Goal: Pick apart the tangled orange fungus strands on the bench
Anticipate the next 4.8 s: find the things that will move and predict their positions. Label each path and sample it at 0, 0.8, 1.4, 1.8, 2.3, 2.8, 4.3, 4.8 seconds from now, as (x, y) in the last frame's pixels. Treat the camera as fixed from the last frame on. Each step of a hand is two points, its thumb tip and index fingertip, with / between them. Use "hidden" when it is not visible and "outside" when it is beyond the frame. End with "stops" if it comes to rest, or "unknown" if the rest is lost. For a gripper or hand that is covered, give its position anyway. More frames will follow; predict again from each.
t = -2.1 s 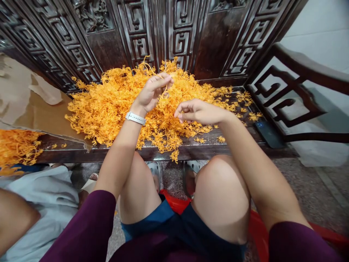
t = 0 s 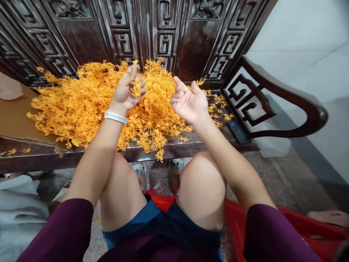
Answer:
orange fungus sprig: (136, 86) (152, 88) (153, 98) (148, 87) (155, 88) (154, 93) (151, 85) (156, 83)
left hand: (133, 59)/(141, 76) (163, 77)/(155, 81) (160, 69)/(159, 79) (148, 68)/(150, 75) (156, 74)/(155, 80) (155, 68)/(156, 79) (153, 70)/(160, 78) (158, 79)/(155, 74)
right hand: (179, 76)/(172, 82) (158, 101)/(162, 97) (158, 103)/(166, 99) (173, 111)/(170, 112) (165, 87)/(167, 94) (157, 95)/(161, 97) (168, 104)/(169, 106) (160, 88)/(169, 95)

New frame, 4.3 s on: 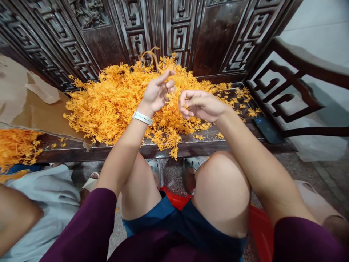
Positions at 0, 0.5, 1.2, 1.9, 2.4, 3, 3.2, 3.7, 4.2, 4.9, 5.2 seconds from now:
orange fungus sprig: (165, 84) (170, 81) (176, 89) (180, 98) (177, 94) (181, 97) (175, 85) (176, 85) (174, 91) (176, 99) (165, 98)
left hand: (167, 68)/(175, 75) (172, 77)/(169, 72) (188, 87)/(178, 94) (181, 94)/(177, 102) (181, 89)/(174, 94) (179, 76)/(180, 82) (166, 68)/(173, 75) (177, 72)/(175, 80) (168, 72)/(173, 79) (169, 73)/(173, 88) (154, 80)/(167, 88)
right hand: (183, 102)/(184, 103) (175, 85)/(184, 92) (184, 80)/(190, 89) (184, 88)/(188, 96) (180, 80)/(188, 91) (201, 57)/(204, 75) (191, 74)/(198, 84) (180, 81)/(187, 90) (180, 90)/(189, 96) (194, 99)/(191, 102) (209, 99)/(209, 109)

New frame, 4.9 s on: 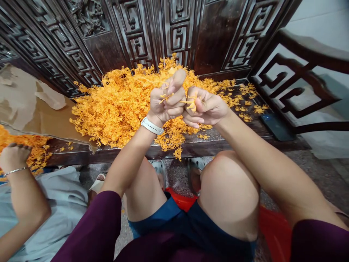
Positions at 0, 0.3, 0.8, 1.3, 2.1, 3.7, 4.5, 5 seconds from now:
orange fungus sprig: (177, 100) (166, 100) (158, 87) (160, 88) hidden hidden hidden hidden
tangled orange fungus cluster: hidden hidden hidden hidden hidden hidden (174, 91) (173, 83)
left hand: (169, 74)/(174, 89) (154, 83)/(168, 89) (158, 74)/(162, 80) (163, 78)/(164, 80) (203, 120)/(199, 121) (179, 91)/(177, 93) (170, 102)/(171, 86) (165, 90)/(165, 86)
right hand: (195, 100)/(192, 102) (210, 99)/(210, 109) (192, 85)/(197, 91) (245, 70)/(225, 74) (185, 94)/(193, 92) unknown

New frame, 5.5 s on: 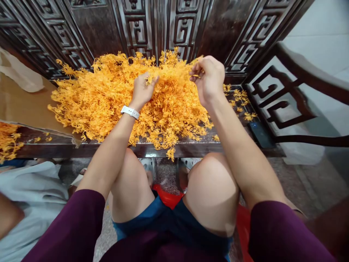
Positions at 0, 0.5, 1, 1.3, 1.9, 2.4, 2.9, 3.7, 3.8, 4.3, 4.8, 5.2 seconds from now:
tangled orange fungus cluster: (173, 76) (171, 76) (170, 85) (184, 100) (166, 120) (188, 72) (169, 72) (165, 84) (166, 85) (172, 101) (157, 98) (160, 101)
left hand: (160, 73)/(152, 85) (145, 63)/(145, 79) (153, 66)/(152, 75) (178, 95)/(178, 85) (178, 103)/(183, 96) (184, 95)/(179, 79) (153, 52)/(164, 56) (156, 60)/(168, 66) (162, 63)/(170, 68) (180, 96)/(174, 99) (164, 81)/(162, 95) (170, 85)/(165, 99)
right hand: (197, 52)/(200, 69) (202, 46)/(205, 66) (197, 61)/(193, 83) (192, 107)/(201, 105) (166, 122)/(177, 119) (208, 56)/(205, 76) (177, 98)/(186, 98) (188, 69)/(184, 98) (193, 63)/(185, 90) (185, 74)/(195, 81) (229, 55)/(222, 74) (255, 43)/(231, 66)

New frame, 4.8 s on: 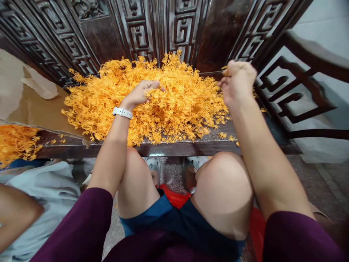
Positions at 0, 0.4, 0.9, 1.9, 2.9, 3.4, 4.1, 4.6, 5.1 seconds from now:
tangled orange fungus cluster: (158, 98) (162, 101) (175, 103) (167, 102) (172, 94) (161, 89) (158, 86) (175, 90) (177, 91)
left hand: (164, 81)/(163, 96) (170, 85)/(166, 99) (186, 89)/(184, 94) (178, 104)/(174, 103) (185, 87)/(178, 92) (169, 77)/(163, 84) (164, 68)/(163, 78) (183, 79)/(178, 85) (188, 77)/(177, 87)
right hand: (227, 50)/(222, 71) (254, 36)/(230, 61) (180, 85)/(186, 89) (190, 77)/(195, 77) (188, 73)/(197, 82) (178, 90)/(186, 95) (229, 65)/(223, 76) (179, 75)/(184, 85) (177, 85)/(185, 90)

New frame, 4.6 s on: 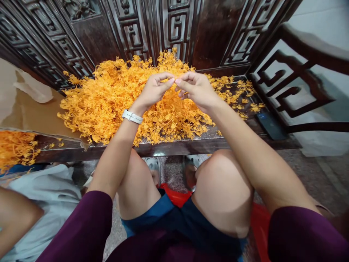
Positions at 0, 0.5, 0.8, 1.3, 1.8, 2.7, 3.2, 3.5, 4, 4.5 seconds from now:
tangled orange fungus cluster: (171, 89) (173, 89) (178, 89) (154, 76) (161, 76) (167, 86) (160, 85) stops
left hand: (178, 77)/(174, 83) (183, 74)/(174, 85) (184, 78)/(179, 87) (154, 55)/(169, 65) (158, 62)/(167, 57) (166, 67)/(171, 71) (162, 61)/(167, 68) (165, 62)/(168, 69) (160, 60)/(167, 67) (162, 61)/(167, 69)
right hand: (174, 72)/(180, 83) (172, 83)/(181, 88) (184, 86)/(187, 87) (183, 95)/(184, 94) (211, 59)/(203, 71) (180, 71)/(185, 81) (231, 51)/(214, 67) (252, 50)/(238, 51) (219, 70)/(220, 74) unknown

